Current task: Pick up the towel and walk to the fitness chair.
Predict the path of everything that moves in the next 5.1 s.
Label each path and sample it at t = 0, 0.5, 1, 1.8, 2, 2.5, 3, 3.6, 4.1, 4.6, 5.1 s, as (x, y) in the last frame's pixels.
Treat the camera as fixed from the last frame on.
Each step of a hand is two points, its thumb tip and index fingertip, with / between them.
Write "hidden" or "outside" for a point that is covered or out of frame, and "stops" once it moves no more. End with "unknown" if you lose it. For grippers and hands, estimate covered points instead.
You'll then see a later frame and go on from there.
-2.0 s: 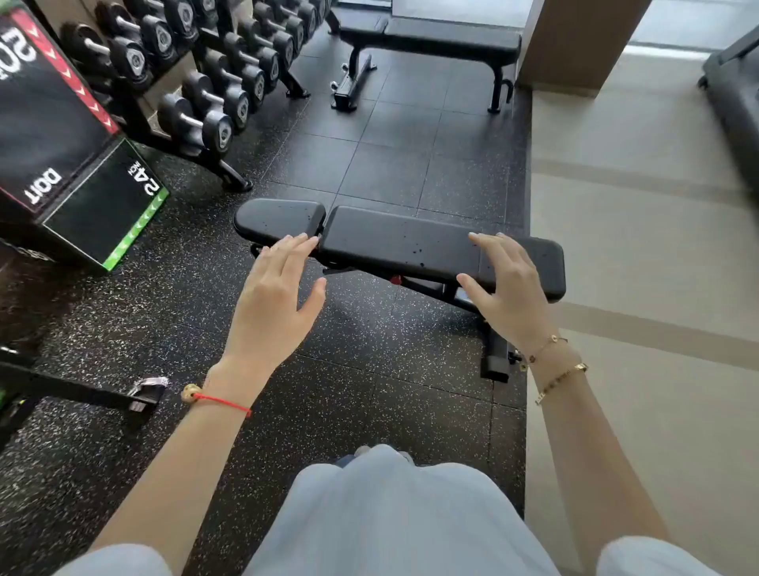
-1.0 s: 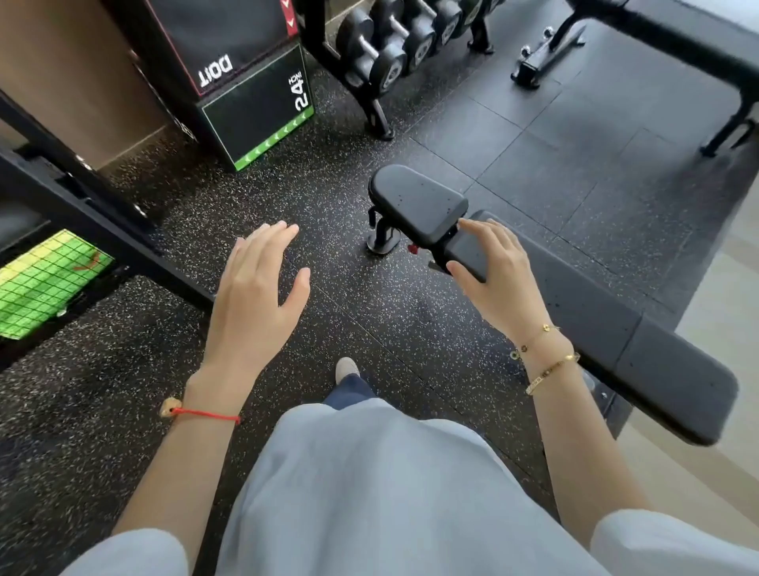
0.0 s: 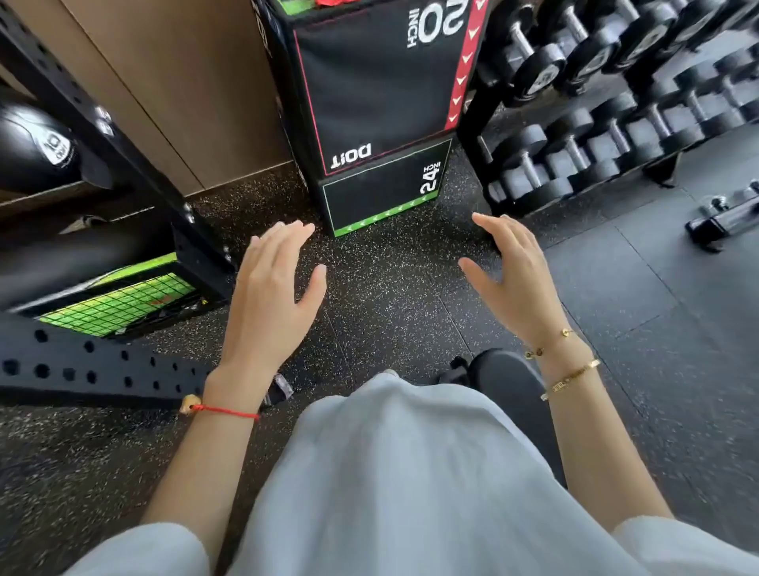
red towel: (336, 2) (336, 2) (336, 2) (336, 2) (326, 1) outside (367, 9) (411, 102) (431, 236) (451, 368) (513, 388)
left hand: (316, 265)/(307, 225) (320, 101)/(310, 77) outside outside outside outside outside (365, 22)/(381, 15) (404, 139)/(424, 135) (434, 258)/(458, 258) (513, 290)/(536, 292)
right hand: (466, 259)/(477, 219) (425, 103)/(430, 76) outside outside outside outside outside (411, 64)/(425, 59) (434, 209)/(453, 209) (462, 359)/(485, 365) (538, 382)/(559, 392)

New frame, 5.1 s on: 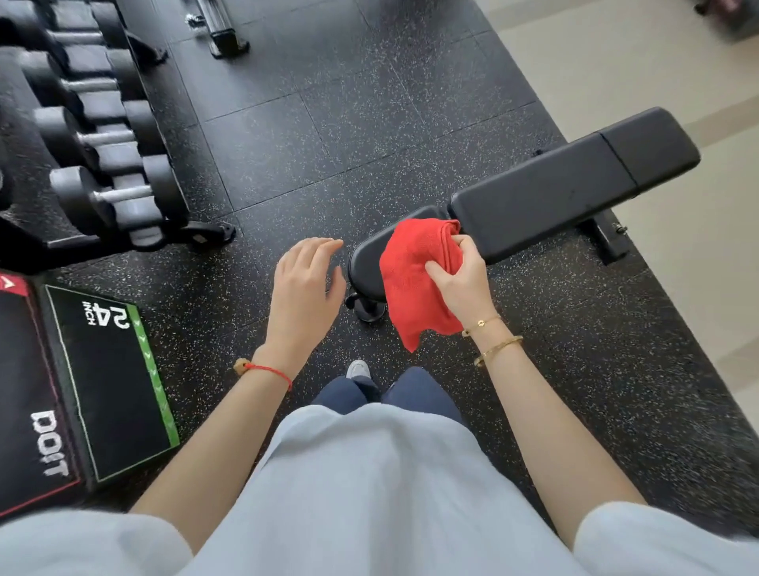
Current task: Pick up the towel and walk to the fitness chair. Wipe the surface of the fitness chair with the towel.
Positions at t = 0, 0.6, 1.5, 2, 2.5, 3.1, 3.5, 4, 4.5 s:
red towel: (419, 277) (420, 231) (422, 259) (427, 243) (421, 250) (415, 248) (439, 240) (413, 261) (414, 268)
left hand: (332, 270)/(335, 246) (366, 233)/(366, 217) (377, 269)/(374, 257) (376, 269)/(374, 257) (371, 269)/(368, 257) (372, 270)/(369, 257) (372, 269)/(369, 257) (367, 271)/(363, 258) (351, 283)/(349, 271)
right hand: (428, 262)/(438, 245) (422, 224)/(428, 210) (406, 261)/(403, 240) (409, 237)/(407, 218) (401, 246)/(399, 226) (395, 243)/(392, 224) (429, 234)/(431, 214) (398, 258)/(394, 240) (401, 266)/(395, 248)

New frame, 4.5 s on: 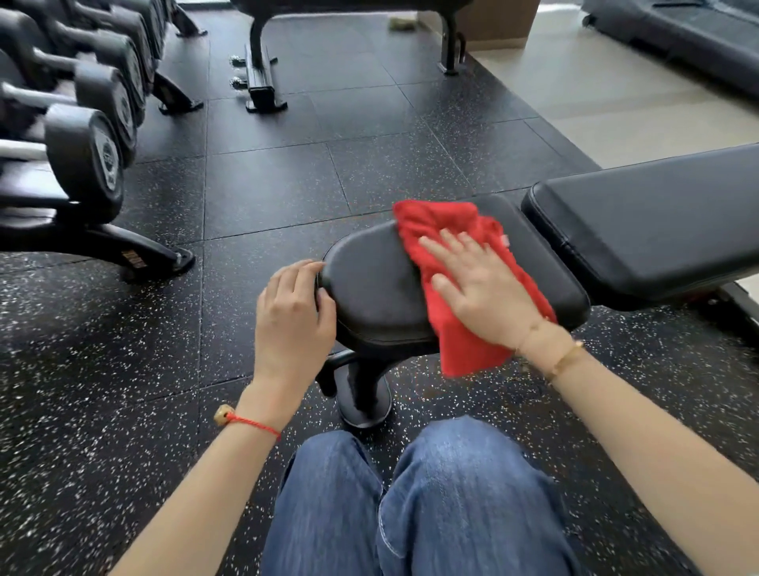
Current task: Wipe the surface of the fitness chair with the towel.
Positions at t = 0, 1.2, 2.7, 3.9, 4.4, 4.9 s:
red towel: (468, 283) (502, 243) (494, 270) (510, 263) (537, 254) (582, 221)
left hand: (319, 294)/(318, 268) (403, 268)/(399, 251) (384, 274)/(384, 258) (445, 254)/(438, 229) (478, 251)/(468, 230) (534, 246)/(523, 224)
right hand: (438, 278)/(428, 240) (472, 227)/(477, 196) (457, 272)/(433, 237) (483, 260)/(468, 223) (525, 237)/(511, 204) (570, 211)/(563, 180)

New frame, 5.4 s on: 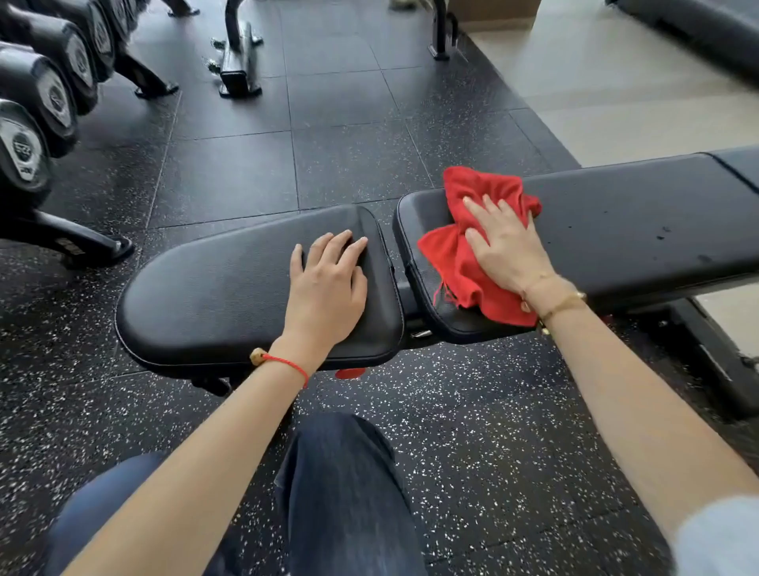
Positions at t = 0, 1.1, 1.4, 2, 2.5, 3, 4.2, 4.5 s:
red towel: (484, 246) (472, 273) (492, 228) (493, 231) (537, 238) (489, 268) (492, 268) (532, 226)
left hand: (354, 267)/(360, 239) (354, 270)/(358, 242) (357, 270)/(361, 242) (372, 269)/(364, 244) stops
right hand: (468, 232)/(467, 198) (466, 265)/(460, 228) (480, 213)/(479, 183) (474, 219)/(466, 186) (523, 230)/(508, 197) (478, 265)/(453, 232) (479, 262)/(458, 227) (519, 214)/(508, 183)

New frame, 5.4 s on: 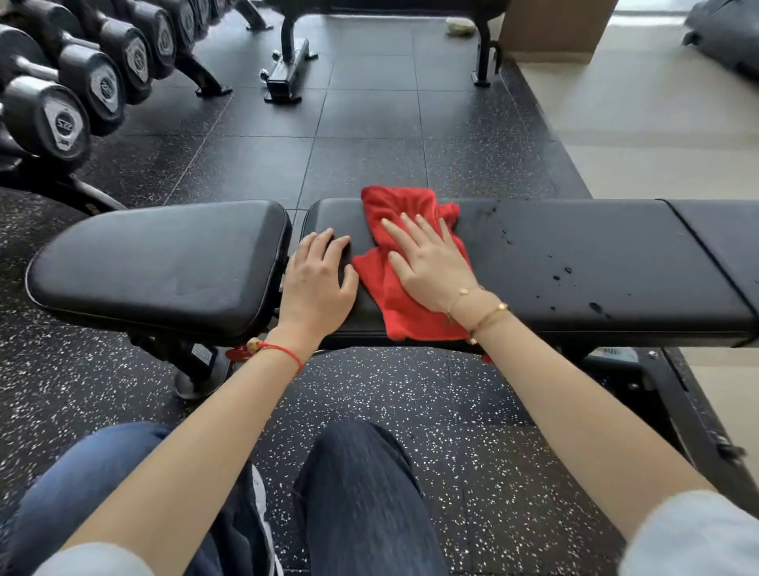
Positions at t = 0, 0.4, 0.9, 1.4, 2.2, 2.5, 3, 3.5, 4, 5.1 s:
red towel: (412, 264) (484, 236) (496, 265) (446, 285) (500, 256) (457, 238) (489, 252) (450, 290) (434, 263) (556, 274)
left hand: (346, 265)/(341, 237) (346, 266)/(340, 239) (345, 266)/(341, 238) (344, 267)/(340, 238) (344, 266)/(340, 238) (344, 267)/(341, 240) (345, 267)/(340, 239) (344, 266)/(340, 237) (345, 266)/(341, 240) (454, 276)/(451, 254)
right hand: (393, 254)/(388, 219) (469, 216)/(471, 189) (488, 249)/(482, 217) (437, 281)/(426, 243) (488, 243)/(484, 211) (438, 220)/(440, 191) (473, 239)/(472, 207) (442, 281)/(431, 243) (415, 252)/(409, 216) (543, 256)/(554, 228)

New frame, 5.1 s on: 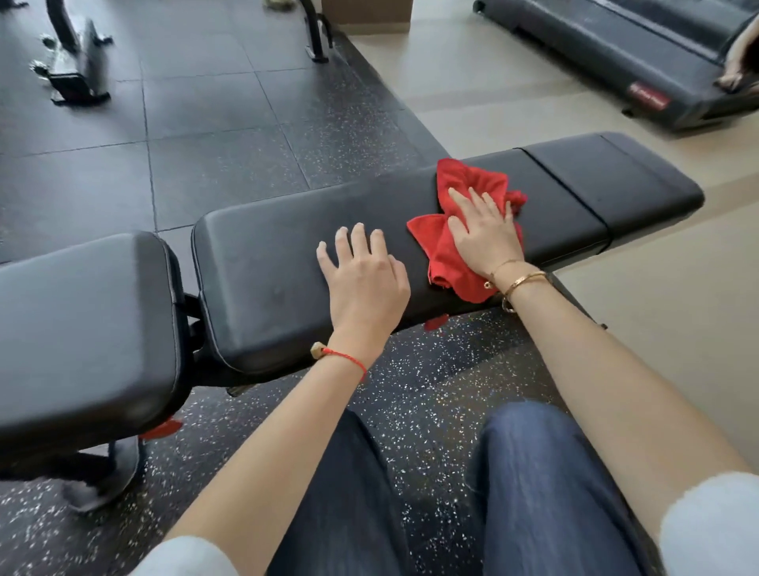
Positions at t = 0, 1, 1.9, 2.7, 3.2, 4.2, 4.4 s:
red towel: (466, 232) (497, 230) (486, 192) (493, 186) (498, 188) (561, 224) (533, 198)
left hand: (385, 260)/(373, 238) (396, 242)/(376, 221) (405, 245)/(389, 222) (403, 246)/(385, 222) (408, 244)/(387, 222) (403, 247)/(385, 223) (402, 248)/(384, 223)
right hand: (453, 218)/(452, 189) (492, 223)/(475, 195) (473, 183)/(458, 158) (481, 169)/(472, 147) (487, 174)/(477, 149) (559, 218)/(545, 190) (524, 187)/(511, 163)

